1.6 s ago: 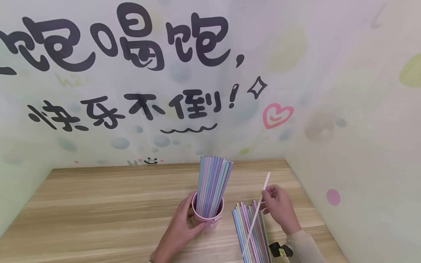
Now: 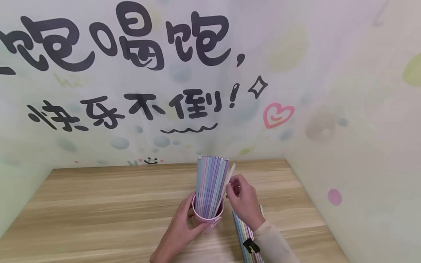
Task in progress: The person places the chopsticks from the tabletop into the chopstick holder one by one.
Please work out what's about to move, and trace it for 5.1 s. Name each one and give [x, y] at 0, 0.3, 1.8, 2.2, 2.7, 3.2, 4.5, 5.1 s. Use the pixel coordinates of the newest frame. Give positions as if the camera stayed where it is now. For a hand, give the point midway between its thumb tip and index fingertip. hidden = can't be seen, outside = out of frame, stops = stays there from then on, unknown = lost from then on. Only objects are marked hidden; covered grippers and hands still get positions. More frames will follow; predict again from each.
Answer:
pale green chopstick: hidden hidden [269, 236] [270, 236] [262, 226] [252, 190] [222, 189] [221, 190]
right hand: [226, 185] [233, 187] [265, 226] [267, 227] [261, 210] [261, 170] [228, 184] [248, 200]

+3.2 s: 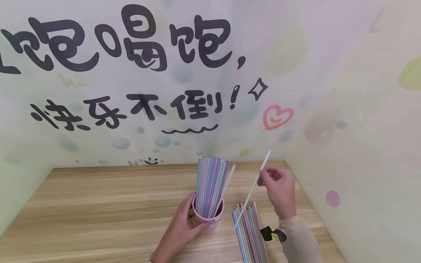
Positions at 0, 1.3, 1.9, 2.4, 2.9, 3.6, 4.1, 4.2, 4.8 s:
pale green chopstick: [252, 190] [222, 189] [221, 190] hidden hidden hidden hidden hidden hidden
pink chopstick: [261, 232] [261, 232] [261, 232] [261, 232] [262, 233] [268, 229] [262, 195] [260, 188] [239, 172]
right hand: [260, 170] [228, 183] [248, 200] [258, 218] [260, 222] [265, 218] [265, 182] [265, 176] [243, 164]

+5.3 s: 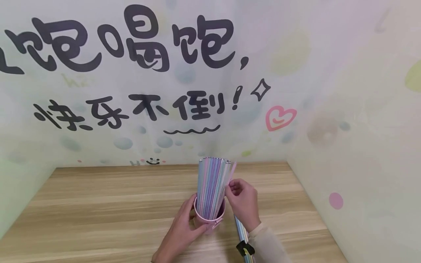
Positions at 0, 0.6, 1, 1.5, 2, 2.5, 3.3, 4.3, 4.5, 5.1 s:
purple chopstick: [261, 236] [261, 236] [261, 236] [261, 236] [264, 237] [268, 202] [236, 183] [227, 192] stops
right hand: [226, 186] [238, 193] [253, 207] [260, 223] [262, 225] [272, 188] [242, 172] [248, 196] [254, 206] [258, 224]

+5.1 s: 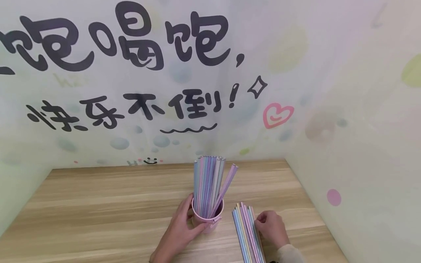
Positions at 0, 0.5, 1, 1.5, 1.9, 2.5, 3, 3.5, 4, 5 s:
orange chopstick: [259, 235] [261, 238] [268, 232] [257, 203] [252, 171] [222, 189] stops
right hand: [256, 222] [255, 224] [264, 215] [262, 179] [260, 161] [229, 182] [236, 188] [250, 205] [254, 222] [258, 216]

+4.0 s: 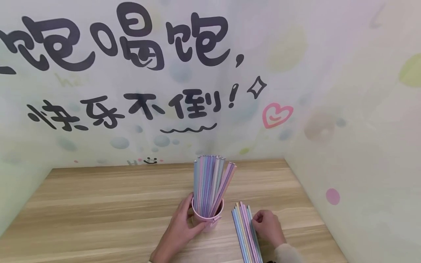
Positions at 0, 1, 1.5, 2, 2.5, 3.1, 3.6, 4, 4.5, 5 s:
pale green chopstick: [256, 235] [259, 231] [256, 201] [237, 179] [224, 189] stops
blue chopstick: [253, 235] [253, 235] [253, 235] [253, 235] [253, 235] [253, 235] [253, 235] [253, 235] [258, 238] [263, 223]
right hand: [253, 221] [257, 216] [264, 177] [247, 164] [227, 180] [238, 192] [246, 206] [250, 220] [253, 223] [264, 198]

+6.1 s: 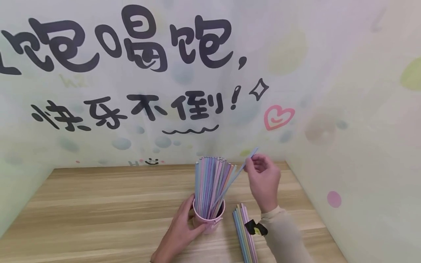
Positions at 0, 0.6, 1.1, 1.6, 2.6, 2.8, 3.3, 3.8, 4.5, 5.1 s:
blue chopstick: [235, 179] [225, 190] [225, 190] [225, 190] [225, 190] [225, 190] [225, 190] [225, 190] hidden hidden
pink chopstick: [251, 234] [251, 234] [251, 234] [251, 234] [261, 237] [262, 234] [253, 211] [244, 176] [224, 189] [224, 189]
right hand: [247, 160] [233, 179] [245, 198] [248, 218] [257, 224] [258, 218] [254, 186] [255, 159] [227, 181] [239, 193]

